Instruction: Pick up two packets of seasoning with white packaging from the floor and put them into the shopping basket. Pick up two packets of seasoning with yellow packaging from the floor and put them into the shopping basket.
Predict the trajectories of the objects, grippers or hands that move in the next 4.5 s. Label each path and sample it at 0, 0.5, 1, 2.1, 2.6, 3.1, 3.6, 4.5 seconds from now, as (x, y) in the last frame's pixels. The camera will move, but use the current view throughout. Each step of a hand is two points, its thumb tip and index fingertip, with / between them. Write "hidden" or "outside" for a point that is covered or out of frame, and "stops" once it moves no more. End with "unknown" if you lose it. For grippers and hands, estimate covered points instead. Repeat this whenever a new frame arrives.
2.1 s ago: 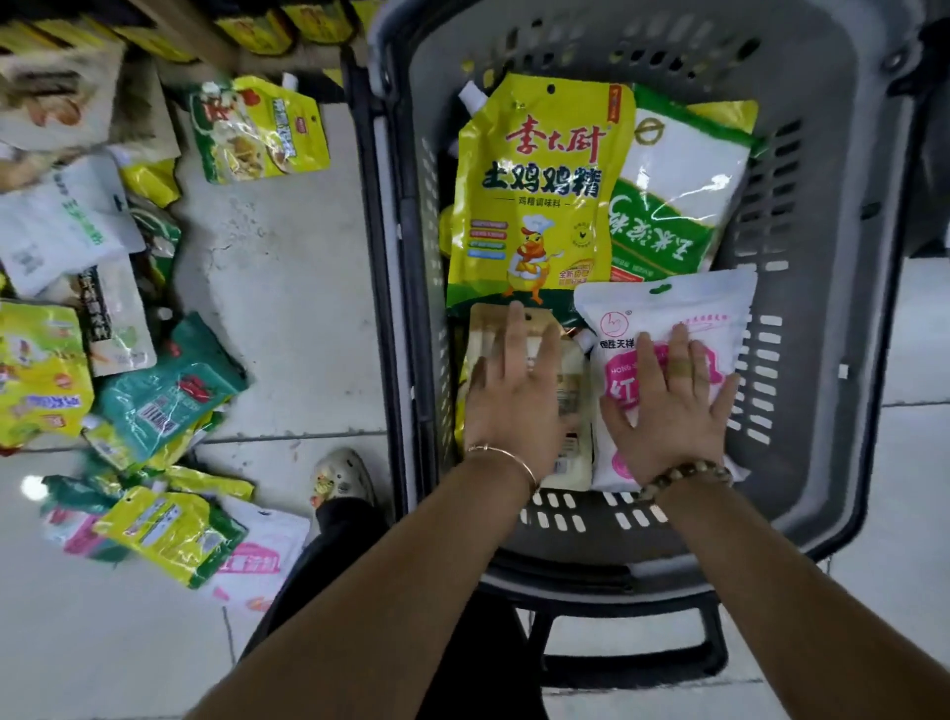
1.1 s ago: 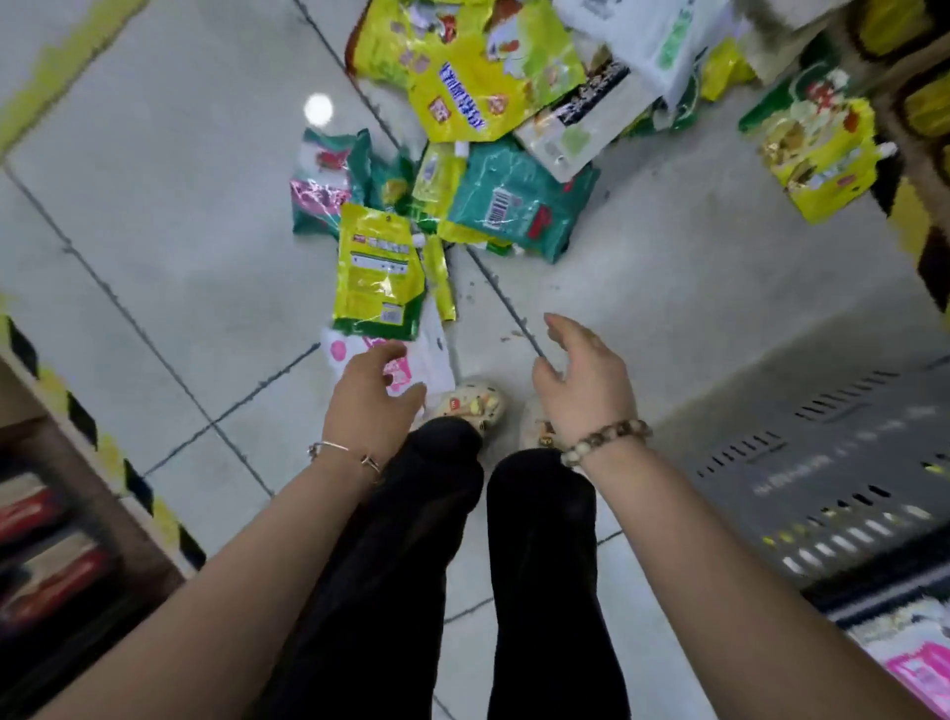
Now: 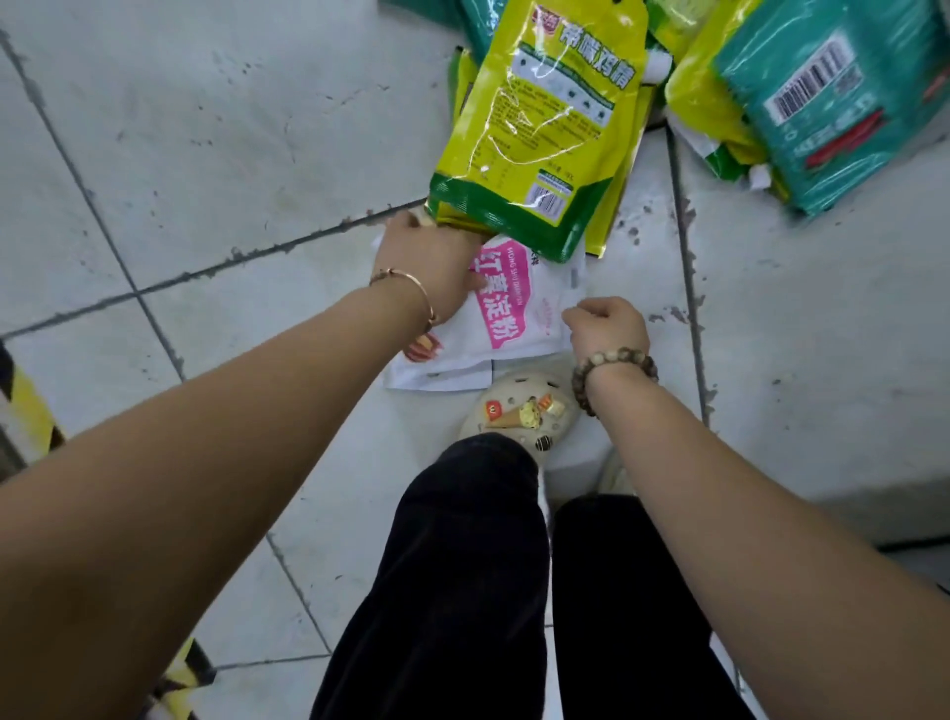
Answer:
white and pink starch bag: (497, 301) (556, 352) (596, 331) hidden outside outside outside outside
white spout pouch with mushroom picture: (438, 374) (438, 374) (443, 305) hidden outside outside outside hidden
left hand: (489, 261)/(481, 243) (468, 329)/(470, 342) (437, 287)/(394, 293) unknown
right hand: (570, 307)/(579, 300) (556, 344)/(563, 335) (594, 327)/(610, 309) unknown

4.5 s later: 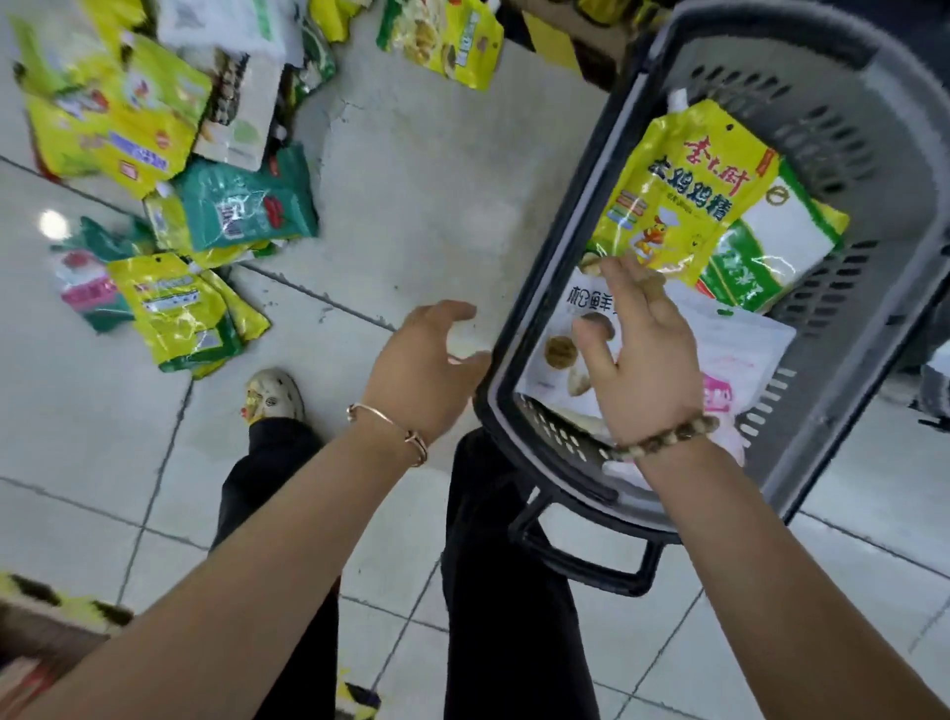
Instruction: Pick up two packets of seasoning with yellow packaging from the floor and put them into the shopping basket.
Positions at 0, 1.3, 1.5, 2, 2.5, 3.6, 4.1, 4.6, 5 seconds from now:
yellow spout pouch with green corner and text: (175, 310) (181, 302) (183, 301) (148, 335) (107, 364) (286, 265) (612, 240) (674, 219) (671, 214)
yellow seasoning bag with blue lettering: (237, 315) (237, 315) (237, 315) (221, 312) (210, 329) (557, 282) (782, 323) (761, 289) (746, 282)
left hand: (481, 346)/(473, 300) (171, 311)/(128, 319) (181, 312)/(140, 320) (134, 341)/(133, 335) (94, 367)/(87, 361) (269, 245)/(268, 225) (595, 218)/(591, 202) (666, 205)/(646, 196) (663, 250)/(680, 158)
right hand: (577, 312)/(598, 263) (242, 305)/(259, 285) (240, 304)/(251, 283) (224, 310)/(231, 302) (213, 310)/(219, 306) (585, 296)/(597, 324) (828, 351)/(827, 357) (792, 312)/(740, 345) (784, 336)/(853, 352)

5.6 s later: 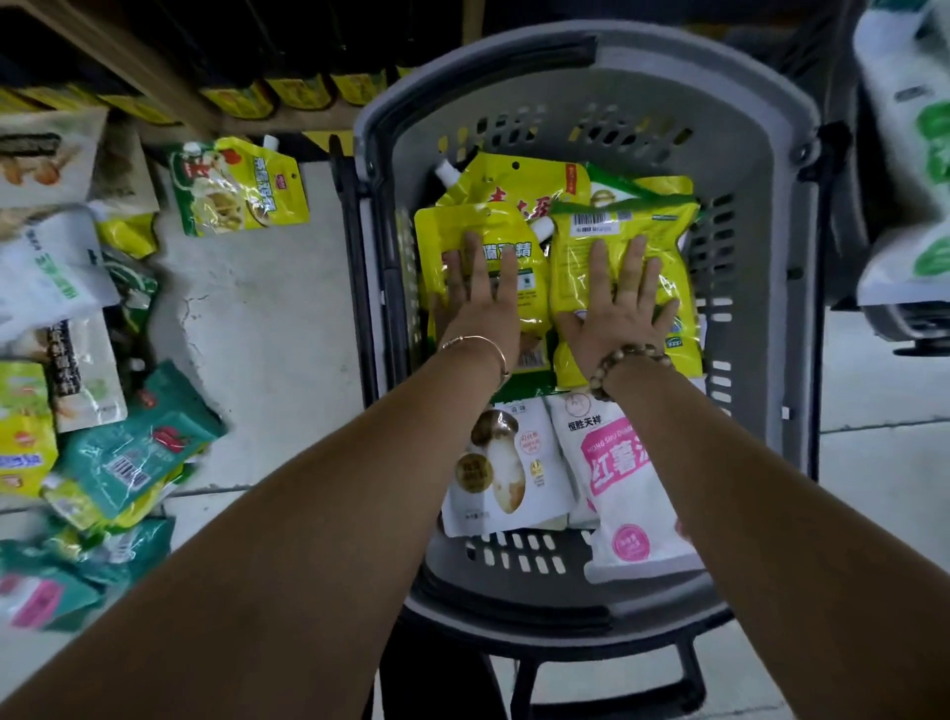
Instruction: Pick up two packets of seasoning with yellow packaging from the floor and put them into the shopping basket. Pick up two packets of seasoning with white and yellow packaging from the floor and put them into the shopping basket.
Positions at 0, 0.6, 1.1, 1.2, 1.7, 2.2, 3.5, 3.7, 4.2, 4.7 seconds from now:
yellow spout pouch with cartoon hen: (22, 428) (22, 428) (22, 428) (22, 428) (22, 428) (8, 414) (109, 322) (121, 317) (100, 290) (109, 279)
cream matsutake pouch with black stripe: (82, 371) (82, 371) (82, 371) (82, 371) (82, 371) (82, 371) (82, 371) (92, 362) (13, 400) outside
left hand: (484, 336)/(502, 240) (302, 344)/(275, 290) (60, 401)/(47, 384) (26, 409)/(20, 397) outside/(9, 452) outside (77, 353)/(43, 374) (71, 349)/(76, 365) (8, 406)/outside outside
right hand: (565, 308)/(602, 236) (424, 303)/(416, 244) (152, 324)/(143, 298) (114, 328)/(108, 307) (33, 389)/(12, 365) (27, 370)/(18, 355) (113, 316)/(125, 309) (121, 316)/(144, 309) (118, 297)/(134, 277) (158, 268)/(155, 247)

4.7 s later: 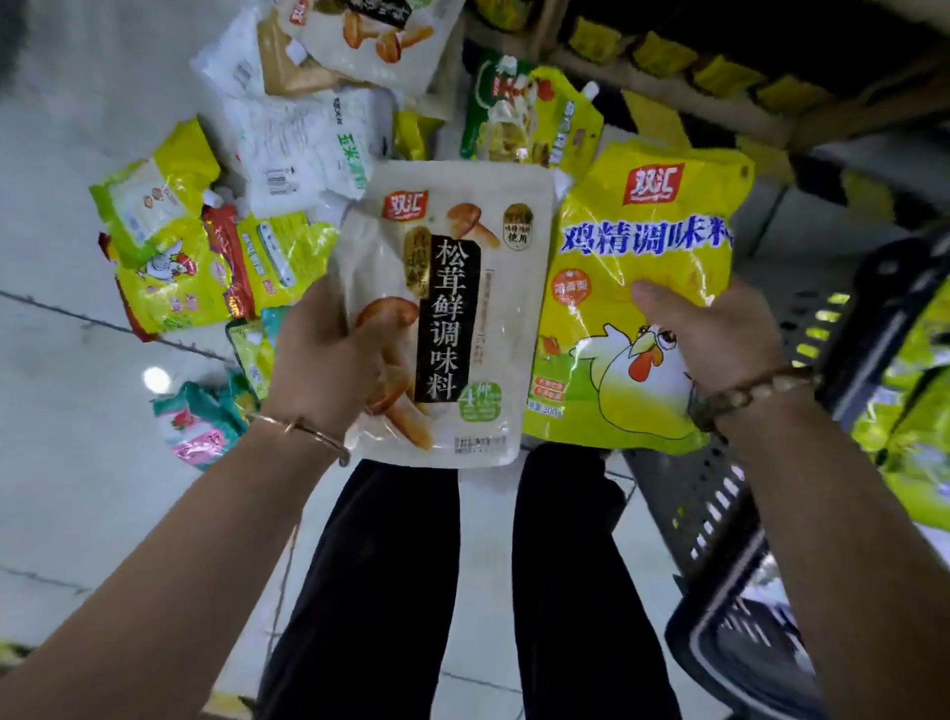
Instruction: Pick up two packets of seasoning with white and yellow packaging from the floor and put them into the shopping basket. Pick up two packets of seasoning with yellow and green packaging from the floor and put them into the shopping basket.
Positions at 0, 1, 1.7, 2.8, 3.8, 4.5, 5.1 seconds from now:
yellow spout pouch with cartoon hen: (635, 297) outside outside stops
cream matsutake pouch with black stripe: (442, 312) outside (877, 347) (905, 347) stops
teal starch bag with barcode: (325, 340) (325, 340) (325, 340) (325, 340) (325, 340) (320, 336) (398, 262)
left hand: (407, 311)/(389, 309) (926, 394)/(921, 294) (860, 405)/(921, 307) (733, 330)/(711, 255) (312, 353)/(278, 352) (273, 327)/(258, 331) (346, 279)/(298, 224)
right hand: (635, 280)/(639, 257) outside outside (847, 323)/(832, 263) (367, 269)/(367, 253) (339, 349)/(327, 315) (406, 259)/(405, 248)

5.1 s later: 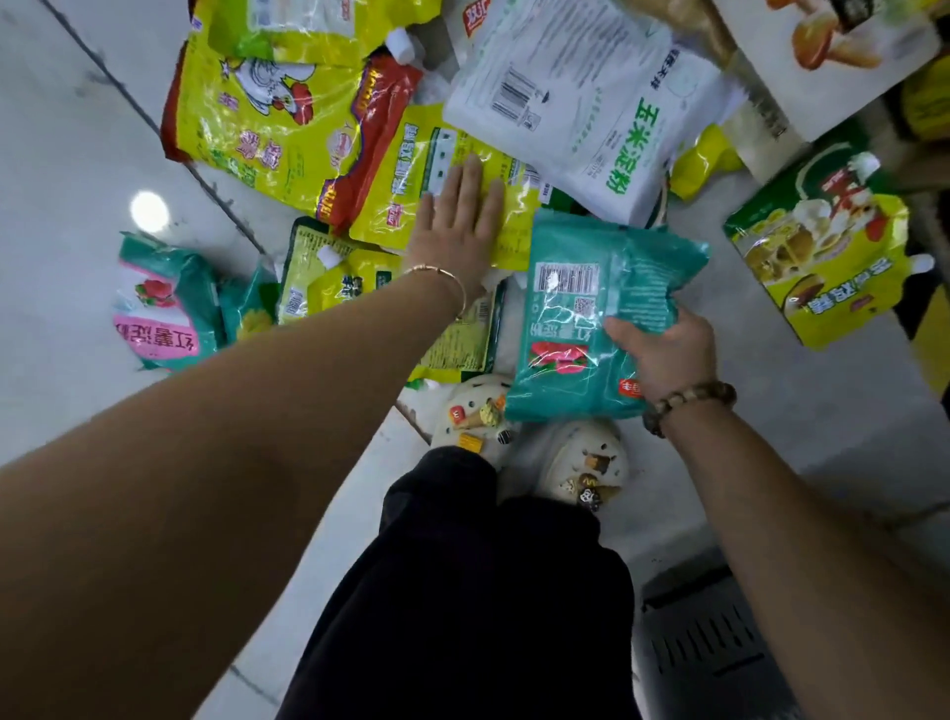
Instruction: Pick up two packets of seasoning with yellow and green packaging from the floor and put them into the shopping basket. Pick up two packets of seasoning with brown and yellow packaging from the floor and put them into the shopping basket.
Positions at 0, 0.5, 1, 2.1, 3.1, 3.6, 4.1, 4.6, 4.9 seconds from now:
teal starch bag with barcode: (594, 316) (670, 345) (866, 540) outside outside outside stops
yellow and green chicken bouillon pouch: (453, 186) (496, 187) (597, 403) outside outside outside stops
left hand: (491, 270)/(489, 165) (476, 187)/(490, 162) (603, 323)/(629, 337) outside outside outside outside outside/(828, 697) (438, 514)/(424, 394)
right hand: (606, 318)/(614, 304) (682, 341)/(688, 339) outside/(934, 519) outside outside outside outside outside (696, 668)/(753, 582)

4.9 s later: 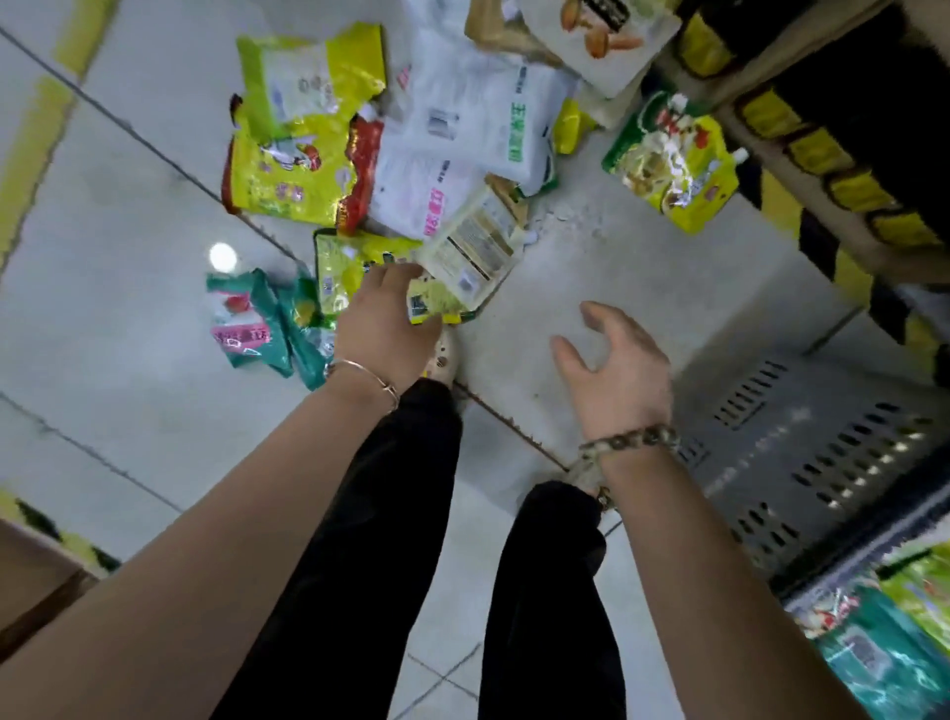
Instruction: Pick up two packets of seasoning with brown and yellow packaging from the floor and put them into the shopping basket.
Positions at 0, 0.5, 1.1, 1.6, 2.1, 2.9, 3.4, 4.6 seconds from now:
yellow spout pouch with dark green lettering: (389, 275) (389, 275) (390, 289) (441, 272) (558, 311) (606, 354) (776, 490) outside
beige and brown spout pouch: (475, 245) (475, 245) (475, 245) (475, 245) (497, 255) (515, 276) (640, 363) outside
left hand: (433, 312)/(415, 262) (366, 307)/(337, 298) (371, 279)/(366, 291) (429, 234)/(411, 233) (494, 285)/(458, 277) (510, 284)/(494, 285) (629, 378)/(618, 360) outside
right hand: (555, 335)/(580, 300) (444, 283)/(453, 260) (432, 293)/(444, 246) (452, 270)/(450, 253) (575, 284)/(579, 285) (641, 323)/(652, 324) (889, 477)/(877, 479) outside

